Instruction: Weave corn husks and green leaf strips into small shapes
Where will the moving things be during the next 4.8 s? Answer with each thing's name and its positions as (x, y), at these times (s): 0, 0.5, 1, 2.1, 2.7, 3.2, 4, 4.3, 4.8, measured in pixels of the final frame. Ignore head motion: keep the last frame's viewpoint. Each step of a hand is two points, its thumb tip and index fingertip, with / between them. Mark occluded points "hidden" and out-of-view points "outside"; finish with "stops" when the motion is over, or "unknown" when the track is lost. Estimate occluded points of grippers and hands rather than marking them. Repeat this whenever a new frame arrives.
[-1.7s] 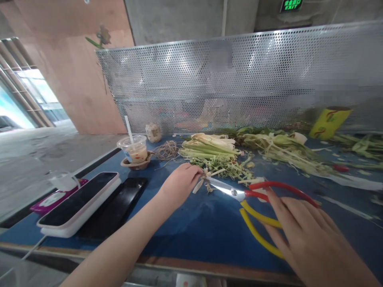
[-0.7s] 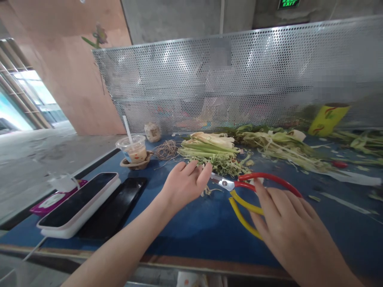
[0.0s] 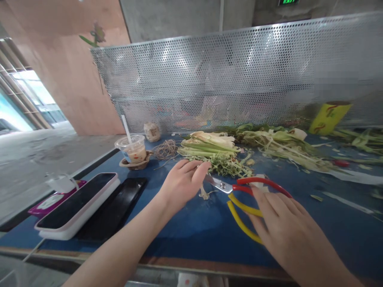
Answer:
red and yellow handled scissors: (239, 195) (239, 196) (241, 201) hidden (239, 195) (225, 186) (238, 183) (243, 177) (243, 179)
small woven corn husk figure: (203, 191) (203, 194) (202, 190) (201, 193) (182, 195) (182, 195) (190, 187) (189, 167) (195, 165)
left hand: (200, 172)/(208, 167) (200, 175)/(214, 168) (200, 172)/(207, 155) (202, 176)/(207, 155) (183, 170)/(188, 171) (173, 175)/(182, 176) (180, 192)/(179, 197) (177, 177)/(180, 178) (179, 177)/(184, 176)
right hand: (255, 210)/(249, 197) (245, 213)/(248, 191) (249, 218)/(247, 195) unknown

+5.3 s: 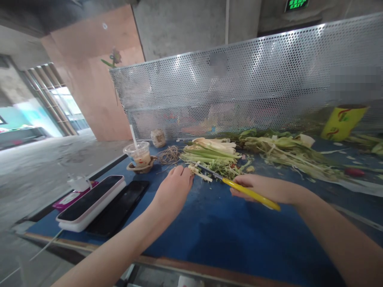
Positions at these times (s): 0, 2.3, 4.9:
small woven corn husk figure: (195, 171) hidden (207, 175)
left hand: (182, 180)/(187, 180) (278, 151)/(286, 142) (198, 178)/(197, 174)

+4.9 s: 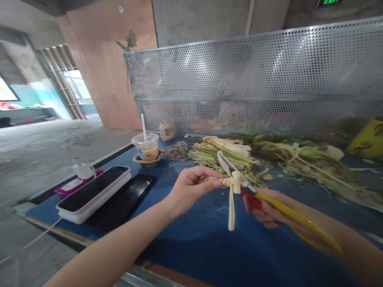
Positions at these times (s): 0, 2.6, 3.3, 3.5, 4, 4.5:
small woven corn husk figure: (233, 183) (198, 144) (207, 151) stops
left hand: (220, 184)/(220, 178) (192, 154)/(188, 148) (201, 162)/(198, 155) (201, 163)/(197, 155) (200, 160)/(197, 154) (199, 160)/(197, 154)
right hand: (254, 205)/(246, 215) (255, 200)/(257, 216) (246, 199)/(247, 221) (246, 197)/(246, 222) (250, 198)/(253, 225) (249, 197)/(256, 229)

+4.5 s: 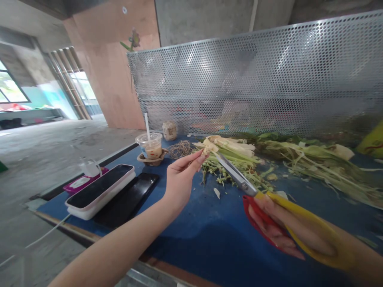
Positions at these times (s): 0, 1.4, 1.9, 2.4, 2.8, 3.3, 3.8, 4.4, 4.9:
red and yellow handled scissors: (266, 203) (263, 202) (265, 195) (248, 230) (244, 231) stops
small woven corn husk figure: (209, 147) (209, 149) (202, 145) (199, 145) (197, 144) (196, 146) (207, 152) (229, 157) (220, 162)
left hand: (202, 158)/(200, 152) (205, 161)/(203, 156) (198, 156)/(196, 151) (195, 153)/(194, 150) (195, 153)/(194, 149) (193, 154)/(194, 151) (203, 162)/(205, 156) (219, 175)/(222, 171) (221, 177)/(223, 177)
right hand: (254, 196)/(260, 228) (251, 195)/(256, 228) (244, 195)/(256, 211) (251, 232)/(238, 214) (214, 195)/(214, 190) (208, 193)/(210, 190) (255, 138)/(252, 144) (230, 151)/(235, 149) (215, 162)/(217, 156)

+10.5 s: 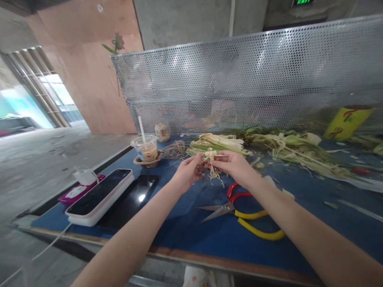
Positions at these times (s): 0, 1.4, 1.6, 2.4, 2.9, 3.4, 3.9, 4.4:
wide pale green corn husk: hidden (222, 147) (228, 132) (226, 128) hidden hidden hidden hidden
narrow green leaf strip: hidden hidden hidden hidden hidden (217, 108) (208, 187) (206, 194)
left hand: (205, 156)/(207, 159) (207, 173)/(205, 180) (207, 172)/(204, 181) (209, 173)/(207, 181) (209, 175)/(207, 182) (206, 164)/(208, 174) (201, 154)/(201, 158) (211, 162)/(212, 167)
right hand: (207, 163)/(209, 159) (225, 144)/(225, 142) (229, 134)/(228, 135) (225, 128)/(224, 128) (204, 144)/(204, 141) (215, 107)/(214, 105) (216, 212)/(207, 211) (204, 156)/(210, 157)

